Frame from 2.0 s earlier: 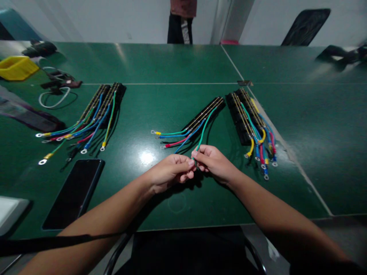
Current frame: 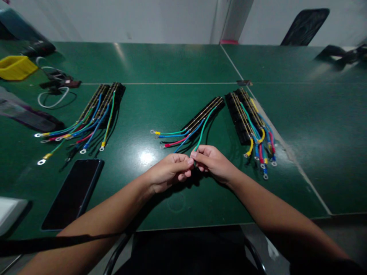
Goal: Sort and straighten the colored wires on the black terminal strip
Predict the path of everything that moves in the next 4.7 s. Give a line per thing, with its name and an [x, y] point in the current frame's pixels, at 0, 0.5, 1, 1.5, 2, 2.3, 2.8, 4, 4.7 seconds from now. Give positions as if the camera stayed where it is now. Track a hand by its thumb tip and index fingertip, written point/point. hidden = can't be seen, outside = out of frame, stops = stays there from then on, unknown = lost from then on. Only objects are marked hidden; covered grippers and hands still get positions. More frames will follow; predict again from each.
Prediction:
left hand: [196, 161]/[190, 169] [197, 170]/[194, 164] [195, 170]/[199, 168] [195, 167]/[196, 168] [197, 167]/[198, 167] [198, 166]/[197, 165] [195, 157]/[193, 161] [195, 158]/[194, 162] [197, 158]/[192, 172]

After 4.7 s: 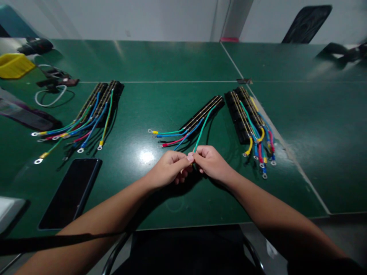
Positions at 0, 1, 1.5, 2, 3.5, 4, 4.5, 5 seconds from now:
left hand: [195, 158]/[190, 172] [194, 170]/[190, 176] [194, 168]/[190, 175] [194, 168]/[189, 176] [193, 167]/[188, 171] [190, 161]/[185, 166] stops

